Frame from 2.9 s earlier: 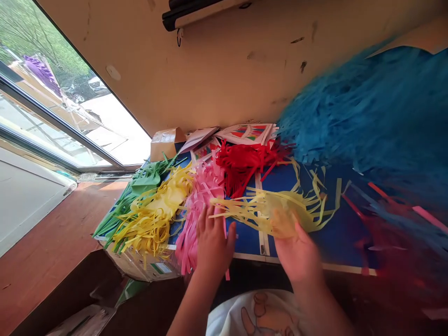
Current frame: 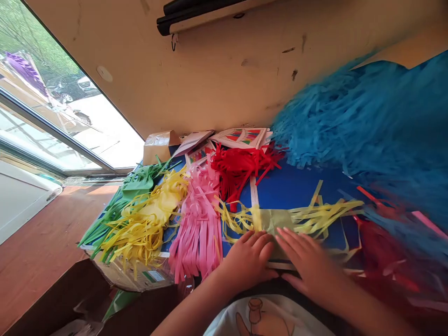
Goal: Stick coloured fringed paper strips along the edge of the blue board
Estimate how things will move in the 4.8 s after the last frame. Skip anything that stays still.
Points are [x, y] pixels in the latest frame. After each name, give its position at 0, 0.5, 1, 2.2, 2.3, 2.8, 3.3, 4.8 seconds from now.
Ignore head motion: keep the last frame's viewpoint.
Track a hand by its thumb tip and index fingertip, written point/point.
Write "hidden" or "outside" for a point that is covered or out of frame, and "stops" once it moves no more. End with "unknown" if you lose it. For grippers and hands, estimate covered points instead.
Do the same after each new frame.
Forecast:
yellow fringed tissue paper strip: [275, 227] [283, 240] [282, 233] [284, 226] [284, 226] [283, 227] [281, 225] [281, 221]
left hand: [281, 276]/[275, 245] [279, 275]/[274, 262] [280, 255]/[270, 245] [282, 226]/[268, 212] [285, 221]/[273, 207] [272, 221]/[268, 215] [264, 218]/[265, 219] [303, 274]/[287, 232]
right hand: [285, 265]/[275, 239] [303, 263]/[293, 258] [300, 237]/[294, 234] [293, 218]/[295, 225] [294, 219]/[297, 226] [296, 218]/[296, 224] [300, 219]/[297, 219] [298, 213]/[295, 191]

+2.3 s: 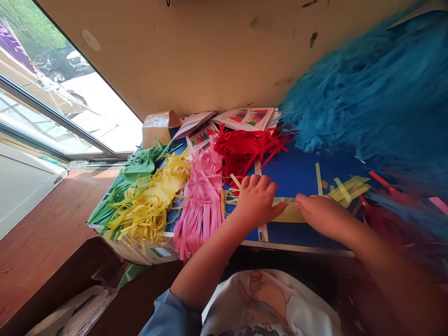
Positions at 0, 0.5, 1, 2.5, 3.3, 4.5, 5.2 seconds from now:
yellow fringed tissue paper strip: [288, 210] [286, 211] [284, 210] [284, 205] [280, 204] [288, 211] [290, 237]
left hand: [290, 206]/[277, 192] [275, 206]/[271, 199] [266, 203]/[267, 203] [304, 255]/[290, 216] [307, 251]/[294, 211] [289, 270]/[291, 223] [278, 256]/[281, 251]
right hand: [298, 204]/[300, 210] [299, 202]/[299, 209] [304, 204]/[300, 203] [302, 198]/[300, 176] [301, 198]/[301, 179] [294, 234]/[305, 203] [313, 261]/[296, 252]

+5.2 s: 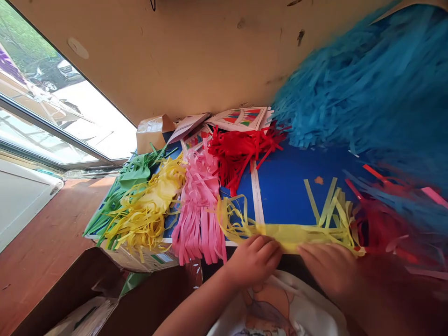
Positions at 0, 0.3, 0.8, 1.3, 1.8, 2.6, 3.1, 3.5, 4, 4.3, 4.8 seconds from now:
yellow fringed tissue paper strip: [288, 236] [284, 237] [280, 234] [286, 234] [284, 227] [290, 225] [288, 224] [282, 222] [286, 222] [289, 224] [293, 226]
left hand: [278, 256]/[281, 250] [272, 245]/[268, 243] [273, 242]/[268, 239] [275, 242]/[270, 240] [263, 224]/[258, 227] [273, 226]/[274, 225] [270, 223]/[271, 222] [313, 263]/[298, 225] [284, 262]/[267, 223] [273, 254]/[266, 224] [293, 258]/[287, 224]
right hand: [313, 259]/[295, 251] [305, 246]/[297, 244] [303, 241]/[298, 246] [307, 240]/[303, 246] [304, 221]/[307, 230] [299, 215]/[306, 222] [296, 212]/[306, 222] [302, 213]/[301, 208] [314, 216]/[308, 213] [266, 248]/[268, 218] [293, 246]/[296, 217]

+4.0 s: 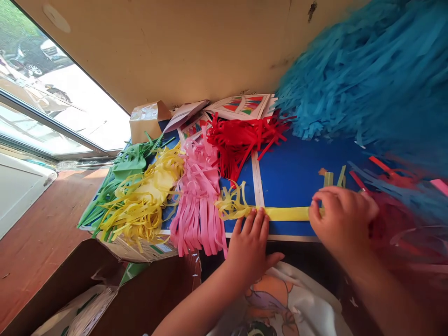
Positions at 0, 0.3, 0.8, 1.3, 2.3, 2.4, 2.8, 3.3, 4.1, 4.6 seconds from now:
yellow fringed tissue paper strip: [287, 214] [290, 216] [295, 218] [288, 237] [283, 236] [283, 235] stops
left hand: [284, 253]/[268, 215] [273, 245]/[267, 216] [293, 250]/[289, 216] [275, 247]/[282, 236] [263, 243]/[266, 238] [262, 242]/[264, 236] [261, 232]/[260, 233] [256, 228]/[255, 231] [256, 227]/[254, 227] [314, 280]/[302, 238]
right hand: [317, 208]/[311, 205] [266, 240]/[269, 210] [294, 237]/[299, 209] [310, 247]/[296, 241] [310, 243]/[303, 241] [308, 238]/[304, 239] [306, 228]/[309, 237] [305, 229]/[308, 237] [307, 230]/[309, 233] [309, 231]/[310, 235]

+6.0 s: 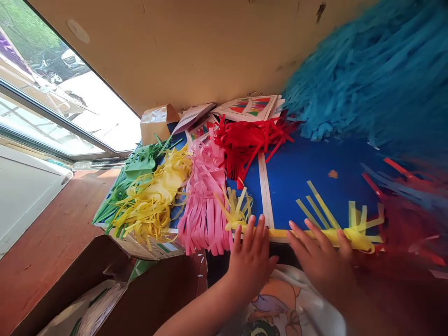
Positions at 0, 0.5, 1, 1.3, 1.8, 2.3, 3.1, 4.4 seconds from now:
yellow fringed tissue paper strip: [281, 234] [287, 240] [285, 239] [284, 238] [286, 239] [287, 237] [289, 237] [290, 237]
left hand: [279, 252]/[269, 231] [279, 248]/[283, 240] [274, 244]/[275, 241] [264, 240]/[264, 239] [258, 236]/[256, 237] [254, 233]/[255, 235] [270, 238]/[267, 238] [261, 230]/[258, 235]
right hand: [297, 245]/[284, 234] [302, 249]/[289, 240] [297, 243]/[290, 244] [304, 237]/[303, 244] [320, 236]/[320, 245] [322, 234]/[320, 241] [313, 235]/[309, 243] [321, 232]/[322, 244]

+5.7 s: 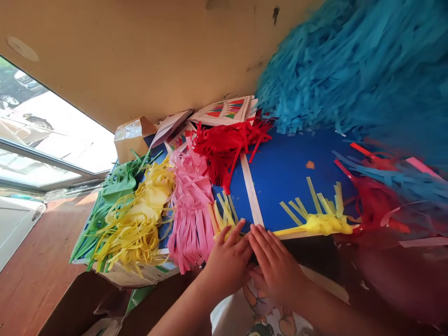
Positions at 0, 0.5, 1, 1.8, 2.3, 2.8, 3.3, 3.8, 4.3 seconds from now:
yellow fringed tissue paper strip: [279, 232] [277, 235] [267, 240] [282, 244] [285, 248] [287, 254] [277, 251] [284, 259] [278, 266]
left hand: [255, 264]/[259, 239] [262, 266]/[261, 236] [270, 275]/[259, 238] [272, 245]/[277, 238] [278, 254]/[284, 244] [279, 251]/[288, 250] [268, 254]/[274, 247] [280, 254]/[285, 249] [275, 267]/[286, 257]
right hand: [252, 268]/[248, 239] [292, 250]/[291, 226] [278, 244]/[271, 240] [290, 250]/[288, 247] [293, 267]/[286, 253] [285, 260]/[280, 259] [286, 259]/[278, 256] [291, 269]/[285, 262] [278, 265]/[284, 274]

